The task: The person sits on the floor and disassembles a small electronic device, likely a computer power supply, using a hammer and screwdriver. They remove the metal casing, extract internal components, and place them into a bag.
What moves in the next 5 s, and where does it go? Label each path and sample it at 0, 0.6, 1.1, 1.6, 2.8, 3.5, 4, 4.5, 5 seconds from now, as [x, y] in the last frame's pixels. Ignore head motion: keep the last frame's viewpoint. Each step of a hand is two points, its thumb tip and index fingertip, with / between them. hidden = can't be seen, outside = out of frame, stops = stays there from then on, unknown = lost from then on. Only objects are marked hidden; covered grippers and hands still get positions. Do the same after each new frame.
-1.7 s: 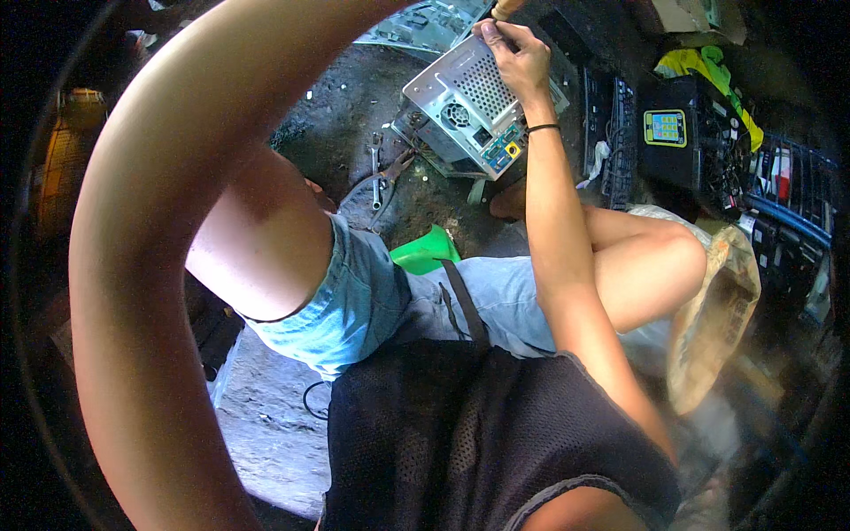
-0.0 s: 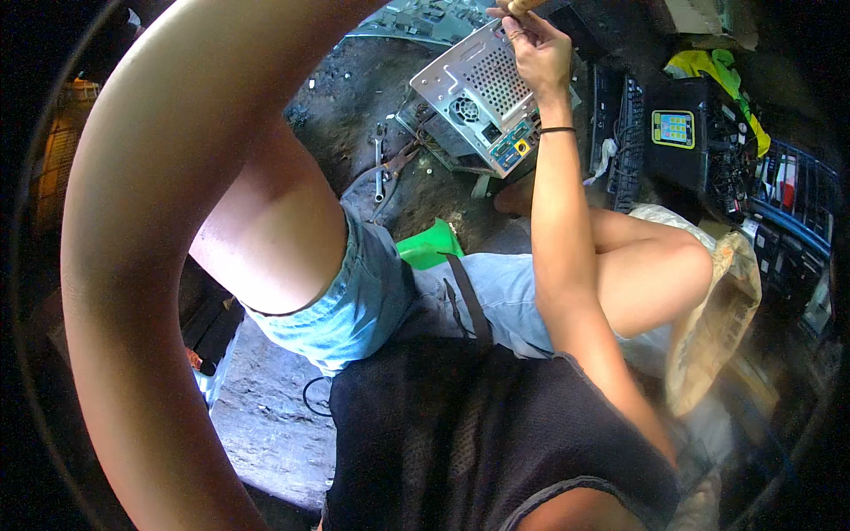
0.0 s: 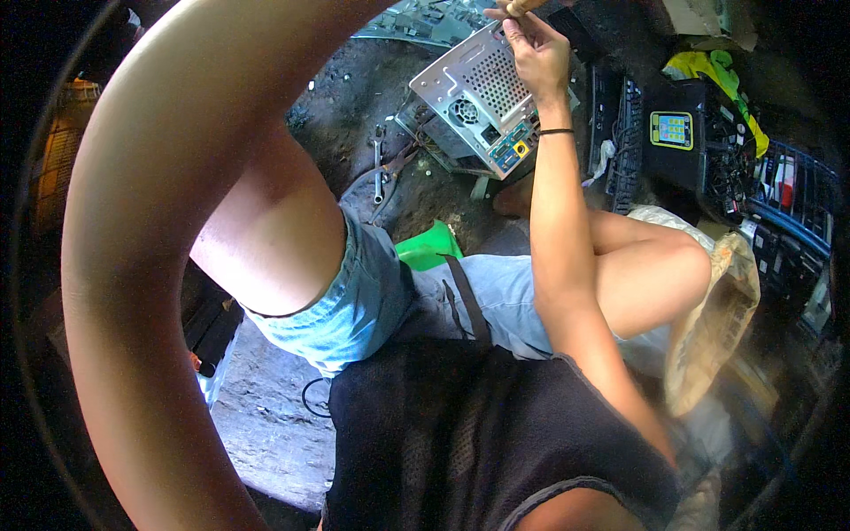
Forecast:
small metal computer case: [482, 102] [483, 97] [485, 99] [486, 101] [489, 100] [488, 103] [494, 97] [488, 94] [469, 81]
wooden-handled screwdriver: [518, 7] [508, 1] [507, 0] hidden [385, 162] [371, 159] [361, 158] stops
left hand: outside outside outside outside [374, 172]/[359, 166] [388, 148]/[374, 138] [461, 143]/[458, 141] [501, 146]/[494, 138] [397, 56]/[413, 60]
right hand: [501, 17]/[501, 9] [492, 23]/[499, 7] [496, 25]/[509, 6] [493, 28]/[498, 20] [509, 18]/[511, 15] [505, 13]/[503, 5] [556, 55]/[562, 78] [559, 51]/[561, 70] [531, 46]/[534, 50]

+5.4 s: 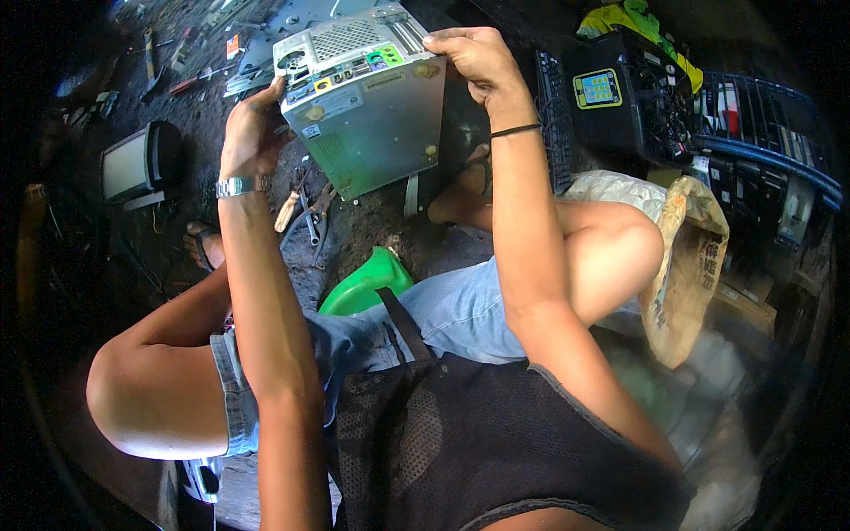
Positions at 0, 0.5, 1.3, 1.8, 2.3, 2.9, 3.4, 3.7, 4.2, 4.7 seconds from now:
small metal computer case: [367, 101] [363, 101] [402, 93] [414, 107] [415, 116] [424, 123] [410, 122] [388, 138] [342, 187] [348, 189]
rusty long-handled pliers: [319, 210] [319, 205] [320, 200] [229, 159] [50, 183] hidden hidden hidden hidden hidden
left hand: [277, 79]/[296, 80] [342, 154]/[345, 165] [327, 225]/[313, 215] [227, 149]/[228, 140] unknown
right hand: [419, 41]/[420, 42] [422, 56]/[429, 71] [472, 42]/[475, 63] [453, 37]/[456, 59] [457, 46]/[458, 65] [492, 61]/[489, 73] [438, 59]/[461, 60] [397, 66]/[425, 63] [333, 99]/[349, 85] [385, 141]/[381, 112]

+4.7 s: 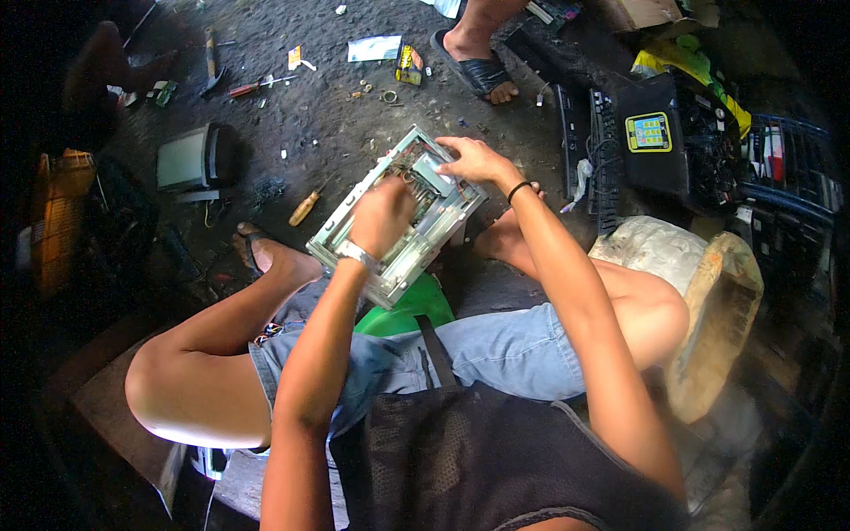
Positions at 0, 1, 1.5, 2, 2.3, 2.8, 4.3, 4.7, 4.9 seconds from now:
small metal computer case: [398, 216] [393, 215] [397, 217] [393, 179] [403, 172] [393, 178] stops
left hand: [403, 194]/[399, 192] [347, 199]/[351, 198] [352, 210]/[359, 216] [405, 235]/[398, 228] [406, 222]/[402, 211] [401, 220]/[398, 209] [342, 206]/[331, 186] [409, 237]/[402, 219] [406, 238]/[402, 226]
right hand: [439, 171]/[436, 140] [433, 186]/[453, 139] [421, 174]/[450, 148] [438, 150]/[462, 117] [458, 146]/[488, 127] [470, 129]/[452, 130] [433, 145]/[431, 142] [476, 148]/[450, 156] [463, 174]/[433, 177]

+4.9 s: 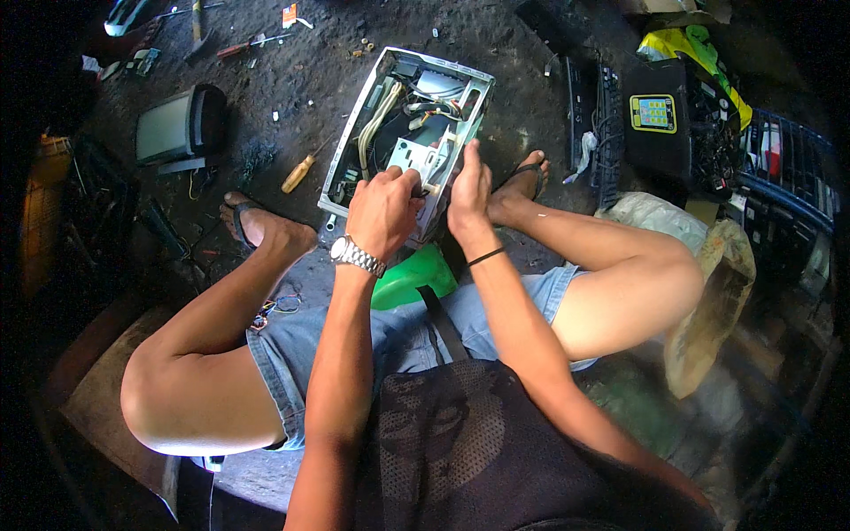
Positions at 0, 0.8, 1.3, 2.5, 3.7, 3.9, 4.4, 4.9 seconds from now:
small metal computer case: [406, 141] [411, 141] [406, 143] [408, 144] [418, 144] [402, 131] outside outside
flat black plastic device with vent slots: [546, 24] [546, 24] [546, 24] [546, 24] [546, 24] [531, 85] [537, 101] [515, 164]
left hand: [416, 204]/[411, 192] [416, 209]/[423, 201] [416, 210]/[423, 201] [422, 210]/[424, 192] [414, 200]/[397, 154] [360, 173]/[353, 135] [302, 20]/outside [314, 75]/[313, 62]
right hand: [476, 139]/[442, 141] [449, 181]/[430, 184] [424, 169]/[445, 187] [435, 178]/[442, 175] [510, 136]/[534, 135] [506, 98]/[561, 81] [542, 123]/[524, 105] [531, 157]/[511, 140]

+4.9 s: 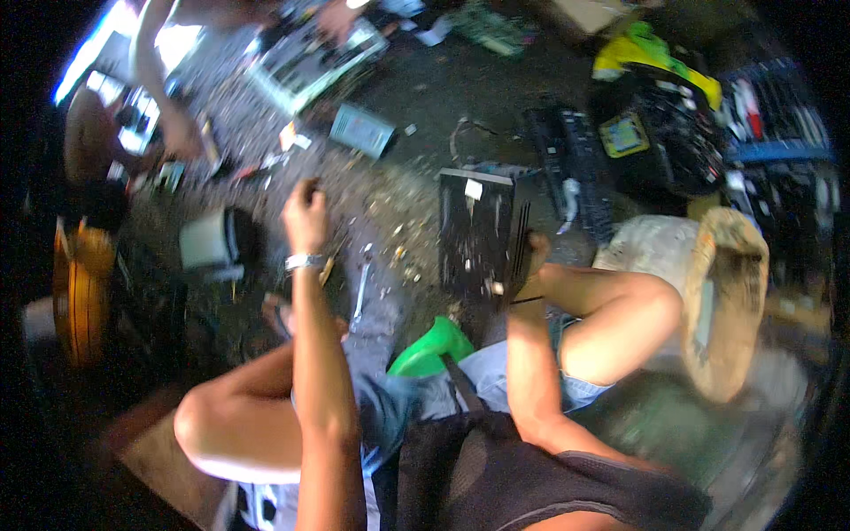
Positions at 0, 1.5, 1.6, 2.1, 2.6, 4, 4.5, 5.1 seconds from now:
wooden-handled screwdriver: [329, 267] [360, 286] [357, 283] [361, 285] [360, 281] [361, 273] [361, 275] [368, 276]
flat black plastic device with vent slots: [478, 239] [413, 249] [411, 246] [412, 246] [412, 246] [406, 248] stops
left hand: [312, 197]/[309, 186] [356, 306]/[354, 290] [353, 306]/[353, 289] [358, 301]/[358, 287] [353, 304]/[355, 286] [356, 295]/[361, 265] [362, 278]/[354, 270] [364, 285]/[362, 266]
right hand: [498, 227]/[482, 215] [366, 277]/[384, 253] [366, 275]/[384, 251] [366, 273]/[383, 250] [366, 274]/[383, 251] [370, 274]/[385, 251] [369, 277]/[375, 269] [373, 278]/[372, 266]

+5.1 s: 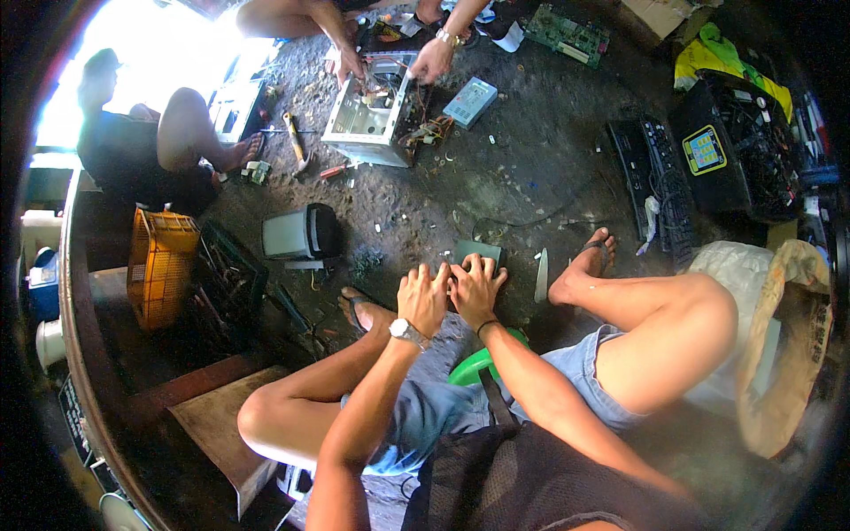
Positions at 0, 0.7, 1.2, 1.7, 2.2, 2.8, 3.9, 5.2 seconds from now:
wooden-handled screwdriver: [446, 279] [445, 269] [439, 268] [440, 265] [408, 271] [460, 256] [429, 266] [438, 287]
left hand: [441, 287]/[442, 269] [447, 280]/[448, 263] [438, 274]/[435, 255] [438, 259]/[426, 267] [411, 277]/[415, 276] [472, 265]/[453, 257] [442, 275]/[442, 269] [431, 302]/[433, 290]
right hand: [453, 281]/[454, 270] [457, 278]/[455, 272] [456, 275]/[458, 272] [452, 278]/[456, 267] [479, 237]/[484, 224] [516, 238]/[502, 245] [500, 248]/[492, 247] [441, 280]/[452, 258]

